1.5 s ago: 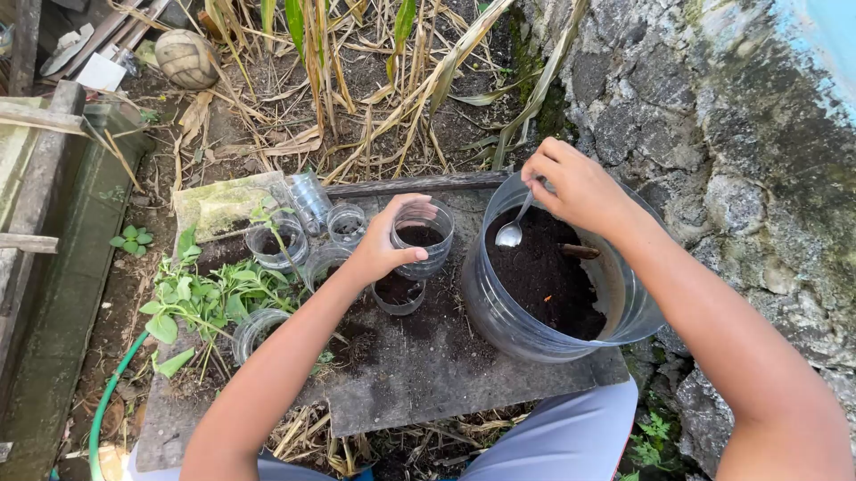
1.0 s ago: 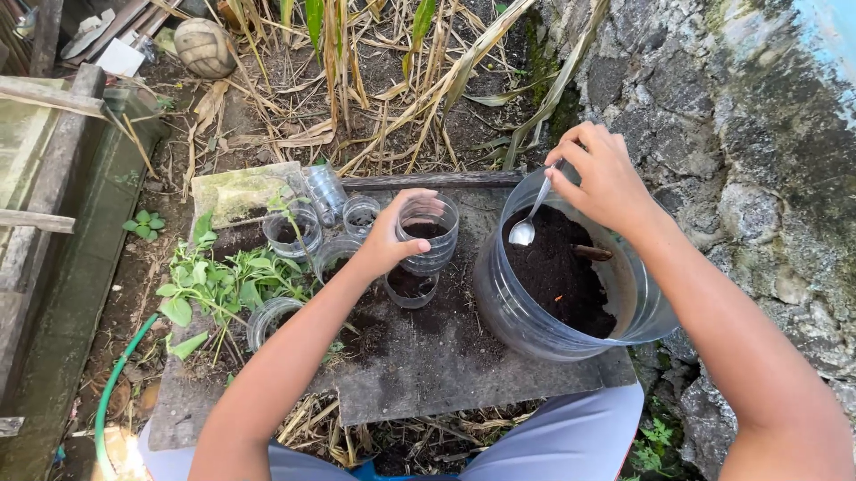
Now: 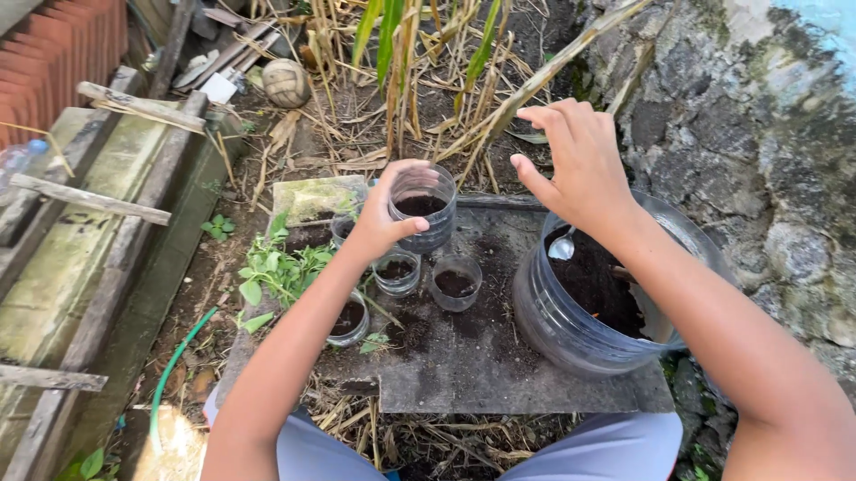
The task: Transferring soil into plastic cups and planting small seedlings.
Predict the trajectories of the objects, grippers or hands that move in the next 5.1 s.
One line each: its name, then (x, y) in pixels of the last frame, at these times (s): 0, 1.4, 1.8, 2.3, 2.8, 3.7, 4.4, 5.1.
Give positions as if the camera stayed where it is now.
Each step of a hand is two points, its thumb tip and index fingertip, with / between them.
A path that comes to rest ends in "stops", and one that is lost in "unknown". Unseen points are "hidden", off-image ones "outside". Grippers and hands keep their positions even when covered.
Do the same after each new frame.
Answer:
ribbed clear plastic cup with soil: (421, 207) (426, 245) (437, 230) (438, 211) (433, 200) (444, 209) (458, 236) (453, 273)
left hand: (431, 225)/(426, 163) (441, 257)/(424, 200) (457, 248)/(429, 197) (458, 226)/(425, 182) (458, 215)/(419, 174) (468, 229)/(431, 182) (477, 257)/(450, 206) (467, 295)/(443, 235)
right hand: (518, 164)/(525, 114) (465, 252)/(488, 204) (451, 272)/(476, 225) (473, 249)/(481, 225) (478, 236)/(482, 219) (497, 204)/(503, 194) (489, 226)/(486, 203) (468, 252)/(462, 241)

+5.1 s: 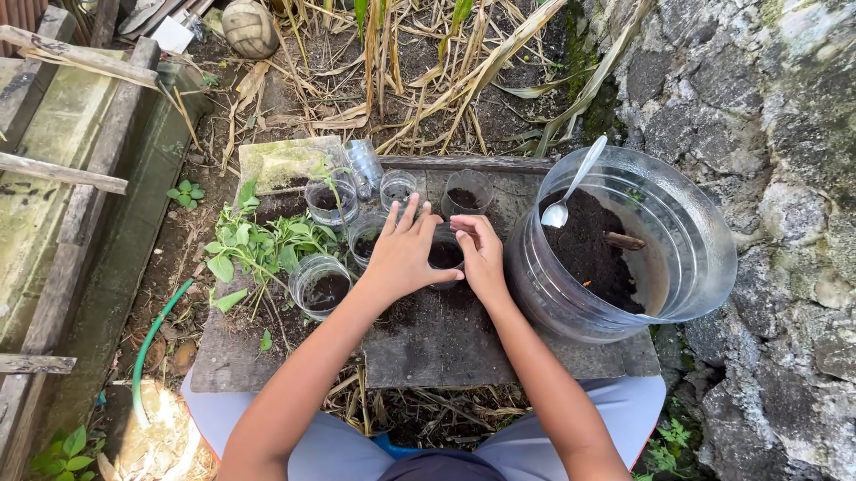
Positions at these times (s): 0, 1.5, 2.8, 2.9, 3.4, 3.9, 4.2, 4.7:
ribbed clear plastic cup with soil: (322, 287) (324, 298) (381, 236) (382, 236) hidden hidden hidden hidden
ribbed clear plastic cup with soil: (365, 240) (370, 246) (411, 209) (411, 208) (410, 206) (412, 206) (413, 205) (423, 204)
left hand: (459, 277)/(433, 215) (357, 307)/(335, 250) (403, 242)/(393, 189) (402, 235)/(394, 180) (408, 218)/(395, 184) (407, 216)/(399, 186) (404, 215)/(398, 185) (413, 218)/(396, 185)
right hand: (460, 233)/(453, 221) (370, 265)/(363, 215) (408, 222)/(411, 177) (409, 222)/(413, 180) (410, 216)/(413, 184) (407, 215)/(416, 186) (405, 212)/(415, 184) (427, 199)/(452, 181)

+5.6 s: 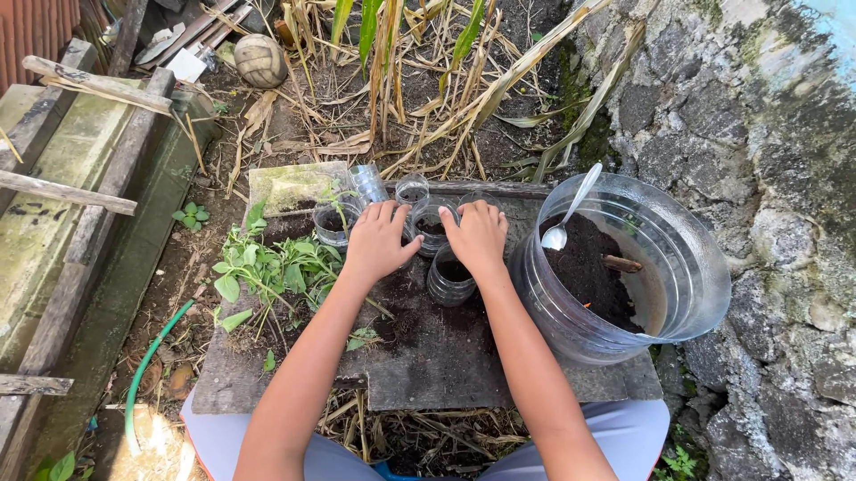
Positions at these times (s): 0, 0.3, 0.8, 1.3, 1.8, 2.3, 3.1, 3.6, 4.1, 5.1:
smooth clear plastic cup with soil: hidden hidden (477, 212) (485, 178) (417, 190) (359, 251) (348, 269) stops
leafy green seedling: hidden hidden hidden hidden hidden (263, 277) (259, 256) (252, 244) (268, 205) (461, 155)
left hand: (420, 238)/(404, 205) (422, 238)/(404, 204) (421, 235)/(402, 203) (425, 231)/(404, 201) (377, 233)/(369, 209) (342, 299)/(341, 277) (306, 291)/(307, 280) (280, 284)/(280, 276) (300, 256)/(299, 251) (413, 253)/(389, 177)
right hand: (442, 212)/(461, 213) (441, 211)/(459, 202) (445, 209)/(462, 200) (460, 195)/(462, 173) (421, 223)/(413, 190) (373, 255)/(358, 250) (358, 269)/(339, 263) (349, 287)/(332, 279) (355, 277)/(342, 266) (454, 219)/(454, 214)

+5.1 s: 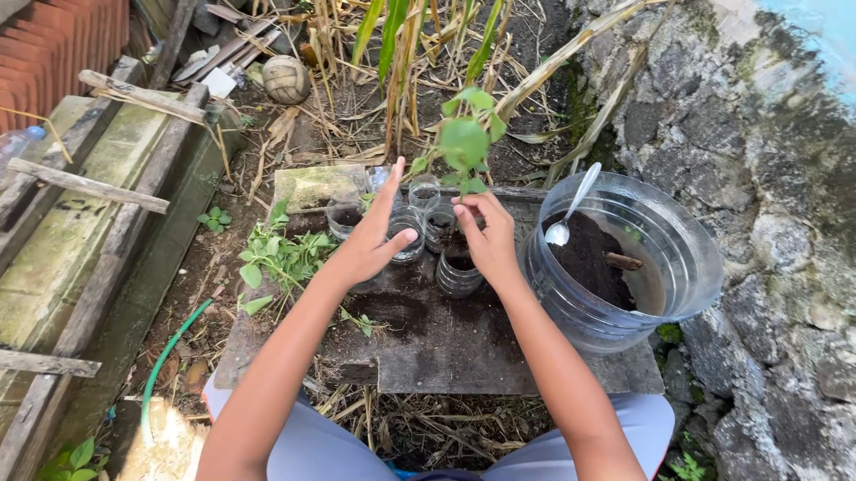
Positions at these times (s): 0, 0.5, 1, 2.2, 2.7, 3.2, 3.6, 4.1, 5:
leafy green seedling: (464, 147) (478, 172) (471, 189) (469, 192) (465, 197) (463, 193) stops
left hand: (418, 232)/(398, 165) (433, 217)/(437, 181) (454, 207)/(448, 175) (448, 209)/(469, 212) (448, 211)/(464, 193) (443, 209)/(462, 197) (441, 210)/(463, 217) (444, 209)/(465, 208) (450, 210)/(467, 216)
right hand: (457, 207)/(458, 203) (473, 226)/(474, 219) (470, 231)/(476, 220) (464, 221)/(467, 212) (471, 210)/(466, 200) (462, 208)/(464, 194) (478, 199)/(474, 189) (470, 202)/(471, 193) (466, 209)/(470, 199)

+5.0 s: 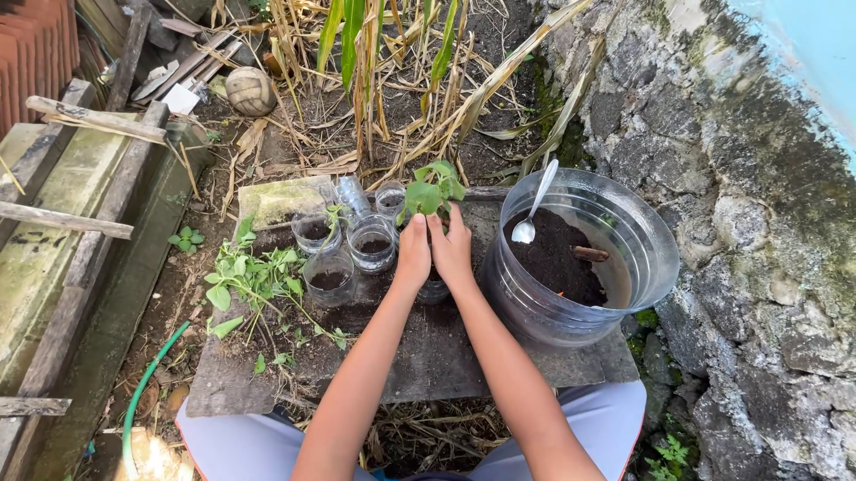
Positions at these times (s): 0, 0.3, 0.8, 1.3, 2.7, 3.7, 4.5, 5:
leafy green seedling: (431, 192) (432, 192) (430, 192) (433, 193) (436, 190) (434, 187) (436, 186) (420, 210)
left hand: (417, 214)/(437, 218) (418, 215)/(436, 219) (417, 216)/(436, 221) (420, 215)/(437, 222) (417, 211)/(437, 209) (417, 210)/(439, 210) (414, 208)/(436, 203) (400, 207)/(410, 193)

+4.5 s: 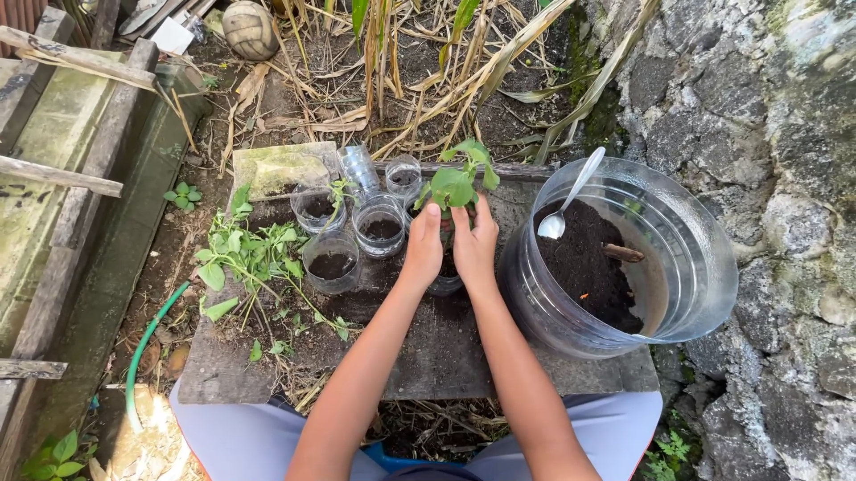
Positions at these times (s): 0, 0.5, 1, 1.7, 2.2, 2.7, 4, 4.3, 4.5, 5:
ribbed clear plastic cup with soil: (447, 274) (447, 274) (441, 272) (444, 256) (443, 254) (450, 256) (453, 267) stops
leafy green seedling: (456, 180) (437, 208) (447, 223) (452, 217) (406, 191) (429, 178) (425, 177) (417, 167) (358, 144) (318, 152)
left hand: (431, 205)/(454, 198) (414, 204)/(426, 186) (454, 271)/(448, 233) (463, 278)/(444, 240) (457, 270)/(444, 229) (464, 273)/(459, 214) (449, 225)/(455, 221) (441, 218)/(447, 216) (405, 194)/(413, 194) (360, 186)/(364, 182)
right hand: (457, 202)/(459, 193) (452, 225)/(452, 208) (460, 225)/(459, 209) (487, 235)/(502, 189) (562, 249)/(564, 199) (618, 215)/(619, 189) (584, 206)/(583, 184) (584, 208)/(583, 186) stops

